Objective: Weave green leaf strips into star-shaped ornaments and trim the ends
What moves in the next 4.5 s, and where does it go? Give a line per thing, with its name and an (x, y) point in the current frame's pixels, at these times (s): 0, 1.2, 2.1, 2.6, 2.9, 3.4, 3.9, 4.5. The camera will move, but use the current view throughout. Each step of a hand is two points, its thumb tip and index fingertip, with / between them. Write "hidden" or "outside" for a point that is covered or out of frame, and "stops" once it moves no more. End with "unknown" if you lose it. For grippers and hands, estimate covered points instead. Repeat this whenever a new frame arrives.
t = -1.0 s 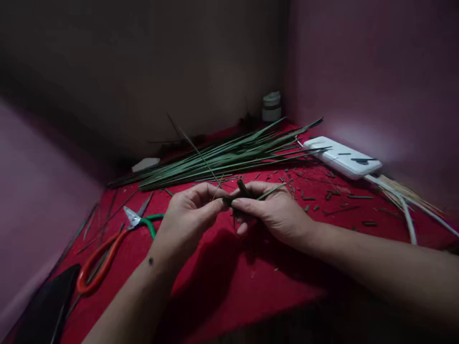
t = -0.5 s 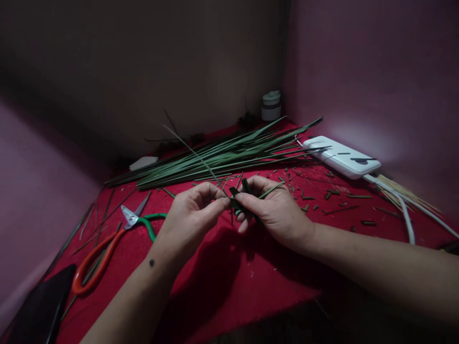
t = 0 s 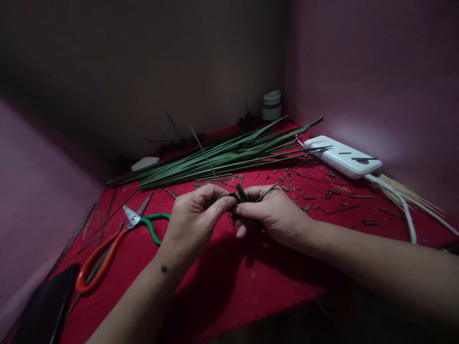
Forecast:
woven green leaf star ornament: (239, 201) (254, 184) (253, 193) (254, 191) (246, 191) (247, 196) stops
left hand: (236, 199)/(234, 203) (229, 206)/(231, 210) (235, 209)/(237, 216) (233, 204)/(236, 207) (231, 207)/(235, 205) stops
right hand: (233, 210)/(232, 214) (250, 187)/(254, 186) (255, 197)/(256, 201) (252, 195)/(254, 201) (245, 194)/(247, 196) (245, 188)/(239, 190) (246, 190)/(245, 197) (245, 191)/(249, 202)

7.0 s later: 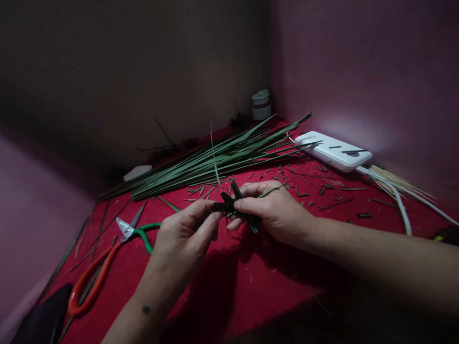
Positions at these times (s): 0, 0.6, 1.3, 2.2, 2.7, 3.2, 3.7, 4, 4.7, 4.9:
woven green leaf star ornament: (232, 205) (232, 206) (232, 207) (231, 211) (230, 210) (225, 211) (230, 204) (228, 207) (227, 215) (226, 214)
left hand: (224, 215)/(228, 210) (222, 215)/(227, 207) (225, 214)/(227, 214) (225, 217)/(225, 218) (226, 209)/(222, 211) (220, 197)/(223, 200) (223, 187)/(228, 194) (225, 196)/(226, 199) (229, 199)/(222, 211) (229, 198)/(221, 210)
right hand: (233, 207)/(230, 210) (233, 202)/(238, 205) (232, 205)/(231, 207) (231, 209)/(231, 212) (229, 207)/(230, 204) (230, 207)/(234, 202) (235, 196)/(237, 194) (233, 200)/(235, 202) (229, 214)/(232, 208) (229, 213)/(232, 208)

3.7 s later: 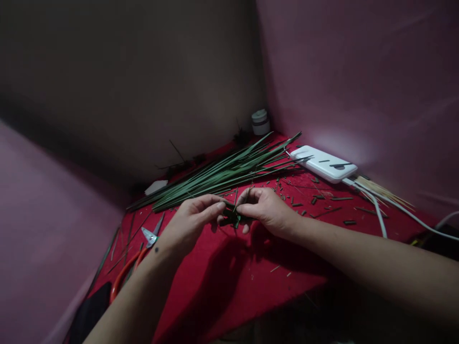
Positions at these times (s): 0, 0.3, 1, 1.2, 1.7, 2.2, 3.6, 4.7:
woven green leaf star ornament: (232, 216) (232, 218) (232, 225) (231, 224) (229, 219) (231, 220) (233, 215) (238, 205)
left hand: (227, 204)/(231, 208) (229, 210)/(230, 211) (233, 211)/(228, 221) (233, 210)/(226, 220) (230, 212)/(229, 200) (233, 208)/(228, 216) (232, 209)/(232, 200) (237, 215)/(237, 209)
right hand: (236, 210)/(238, 208) (236, 212)/(237, 213) (233, 224)/(235, 219) (233, 223)/(236, 218) (232, 214)/(234, 215) (235, 216)/(237, 215) (234, 215)/(237, 213) (240, 203)/(240, 202)

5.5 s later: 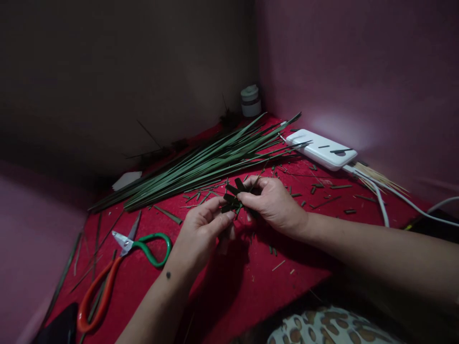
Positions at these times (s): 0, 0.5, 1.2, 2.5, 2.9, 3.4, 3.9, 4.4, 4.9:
woven green leaf star ornament: (236, 200) (236, 200) (235, 203) (238, 203) (238, 201) (237, 204) (237, 206) (239, 208) (237, 210)
left hand: (237, 212)/(238, 205) (237, 211)/(238, 209) (237, 213)/(236, 212) (235, 210)/(236, 212) (234, 211)/(232, 204) (235, 213)/(232, 210) (234, 205)/(233, 200) (235, 204)/(234, 213) (239, 205)/(234, 204)
right hand: (237, 196)/(240, 194) (235, 197)/(239, 198) (236, 201)/(241, 197) (238, 197)/(239, 201) (238, 193)/(241, 197) (237, 199)/(238, 198) (239, 199)/(240, 196) (240, 200)/(239, 197) (238, 206)/(239, 200)

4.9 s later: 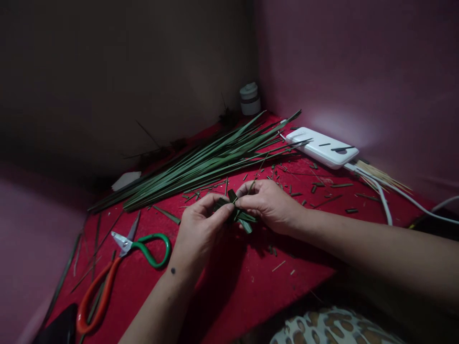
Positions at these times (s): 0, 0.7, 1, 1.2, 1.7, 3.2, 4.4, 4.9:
left hand: (238, 204)/(234, 204) (240, 207)/(234, 201) (240, 207)/(236, 204) (239, 207)/(236, 205) (237, 208)/(234, 210) (235, 210)/(233, 214) stops

